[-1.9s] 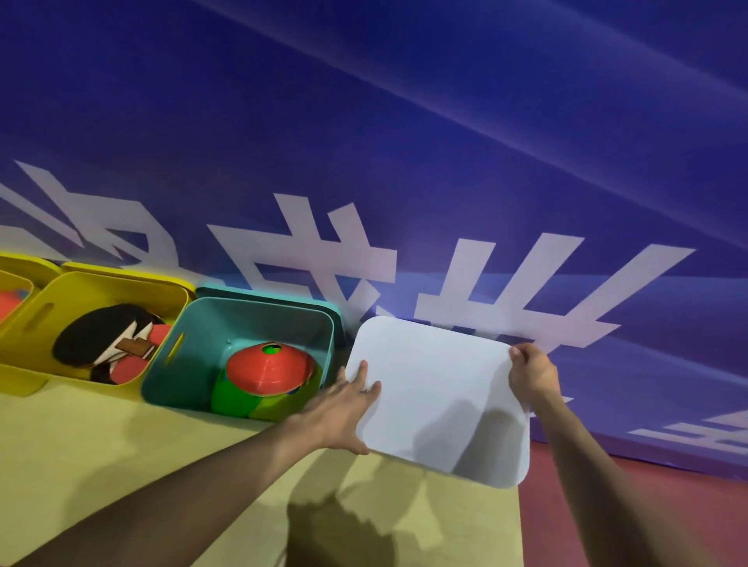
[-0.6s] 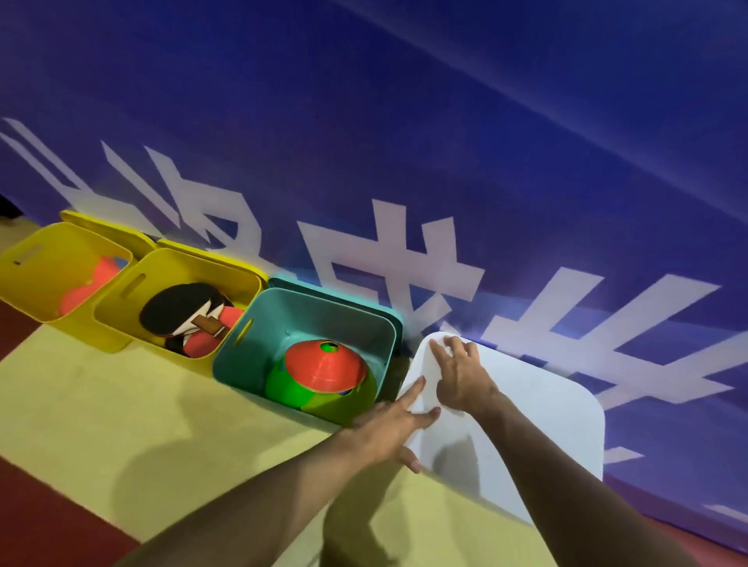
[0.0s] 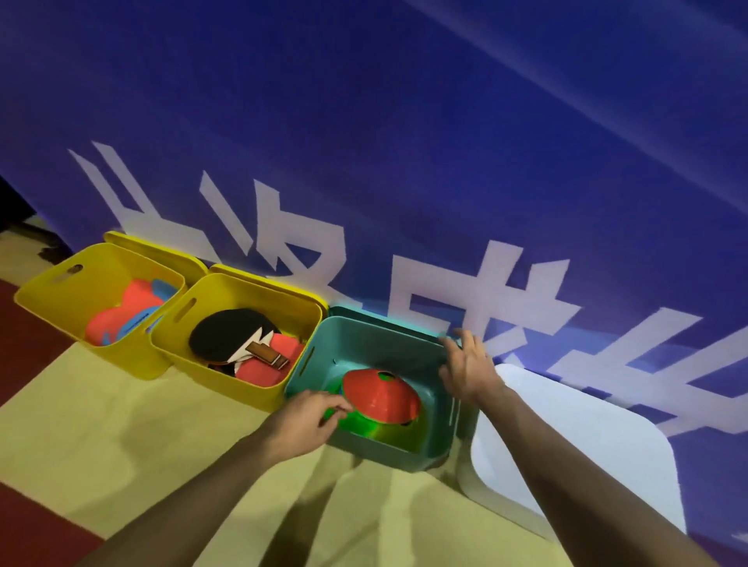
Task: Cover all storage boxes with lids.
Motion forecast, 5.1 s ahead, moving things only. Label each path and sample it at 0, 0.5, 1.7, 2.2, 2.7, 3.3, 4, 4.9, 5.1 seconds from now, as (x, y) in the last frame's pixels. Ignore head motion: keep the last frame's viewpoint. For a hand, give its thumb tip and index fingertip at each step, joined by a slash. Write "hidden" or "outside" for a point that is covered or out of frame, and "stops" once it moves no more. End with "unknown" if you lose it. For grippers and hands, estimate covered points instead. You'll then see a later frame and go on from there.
teal plastic lid: (393, 323) (392, 325) (379, 379) (373, 384) (377, 389) (377, 386) (384, 381) stops
left hand: (341, 419)/(353, 412) (245, 428)/(255, 430) (290, 366)/(289, 393) (293, 396)/(287, 406) (298, 406)/(318, 376) (272, 408)/(330, 385) (319, 416)/(345, 350) (308, 390)/(339, 335) (300, 376)/(308, 343)
right hand: (440, 367)/(441, 337) (427, 361)/(429, 338) (416, 481)/(400, 451) (426, 443)/(432, 418) (409, 473)/(429, 420) (397, 484)/(423, 420) (409, 430)/(442, 372) (413, 428)/(451, 362) (401, 401)/(418, 352)

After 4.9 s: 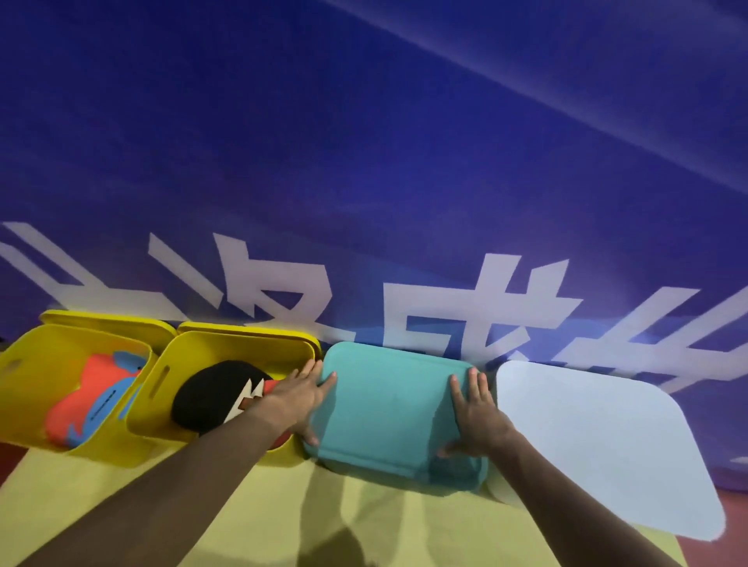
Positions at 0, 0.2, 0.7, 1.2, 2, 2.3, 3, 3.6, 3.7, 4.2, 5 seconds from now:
yellow plastic lid: (249, 331) (249, 331) (249, 331) (250, 328) (242, 326) (232, 313) (218, 309) (223, 377) (226, 380) (229, 383) (238, 385)
left hand: (318, 438)/(337, 369) (306, 426)/(306, 387) (135, 374)/(141, 353) (110, 363)/(126, 337) (127, 364)/(142, 331) (120, 350)/(117, 301) (115, 307)/(135, 268) (111, 409)/(147, 388) (116, 412)/(153, 389) (132, 435)/(165, 392) (139, 426)/(185, 397)
right hand: (435, 451)/(457, 372) (417, 426)/(422, 369) (266, 366)/(279, 343) (257, 370)/(271, 343) (262, 361)/(261, 326) (263, 349)/(247, 305) (265, 351)/(235, 297) (229, 471)/(221, 436) (234, 475)/(229, 441) (242, 467)/(250, 401) (247, 448)/(259, 406)

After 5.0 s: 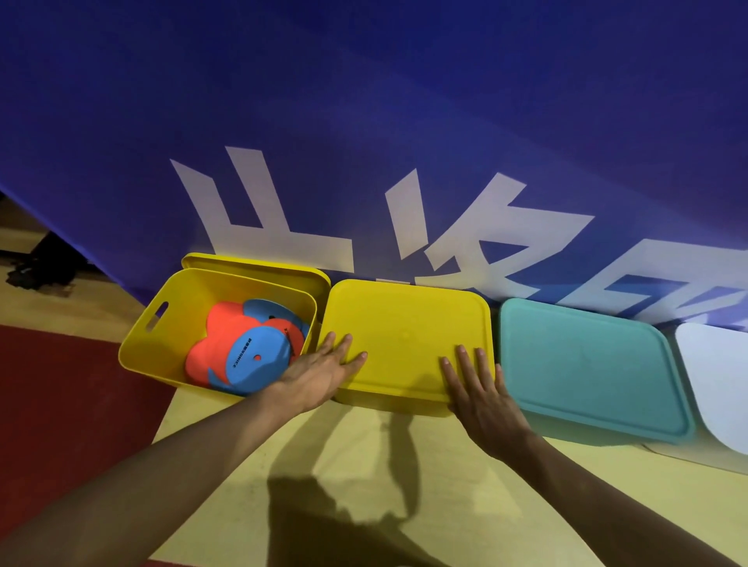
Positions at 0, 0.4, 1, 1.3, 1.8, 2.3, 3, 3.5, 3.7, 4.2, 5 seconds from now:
left hand: (321, 379)/(365, 350) (327, 380)/(361, 348) (334, 388)/(364, 350) (335, 384)/(366, 354) (337, 389)/(360, 345) (335, 383)/(360, 345) (335, 384)/(361, 345) (331, 384)/(341, 322) (320, 384)/(342, 315) (319, 363)/(362, 286) (321, 372)/(358, 290)
right hand: (452, 402)/(451, 361) (455, 408)/(448, 363) (450, 417)/(451, 364) (458, 402)/(469, 369) (472, 408)/(473, 364) (447, 411)/(458, 384) (443, 430)/(462, 380) (450, 391)/(469, 367) (438, 377)/(463, 322) (464, 394)/(459, 309) (468, 383)/(460, 301)

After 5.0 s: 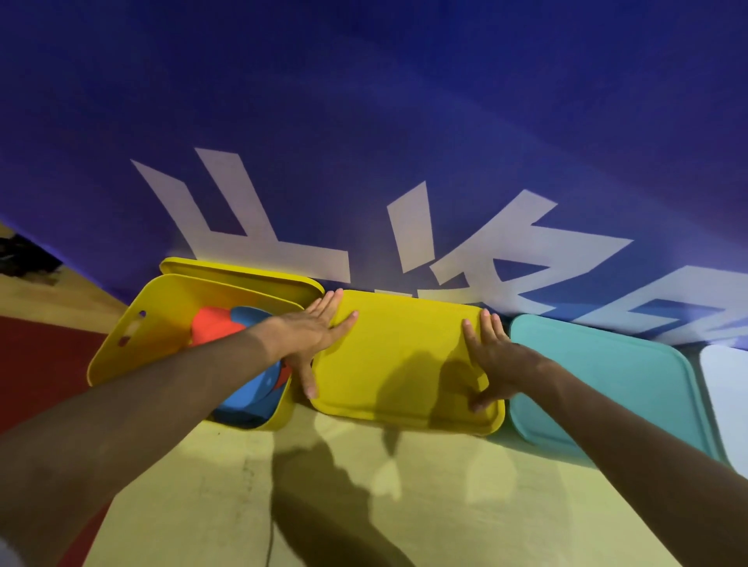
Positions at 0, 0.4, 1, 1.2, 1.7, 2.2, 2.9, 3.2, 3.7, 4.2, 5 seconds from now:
yellow plastic lid: (242, 277) (242, 277) (242, 277) (242, 277) (239, 276) (235, 276) (196, 286) (187, 308) (214, 338) (223, 336) (229, 334)
left hand: (313, 397)/(355, 303) (319, 390)/(368, 303) (308, 396)/(327, 334) (274, 357)/(285, 312) (149, 294)/(166, 264) (127, 293)/(137, 253) (76, 264)/(111, 230) (65, 328)/(111, 281) (113, 415)/(143, 370) (112, 390)/(139, 343) (106, 388)/(155, 302)
right hand: (473, 411)/(467, 317) (471, 410)/(465, 317) (441, 397)/(444, 333) (389, 417)/(407, 347) (281, 297)/(289, 282) (285, 289)/(287, 274) (242, 306)/(235, 293) (215, 349)/(211, 332) (233, 427)/(228, 397) (231, 428)/(217, 383) (235, 408)/(244, 329)

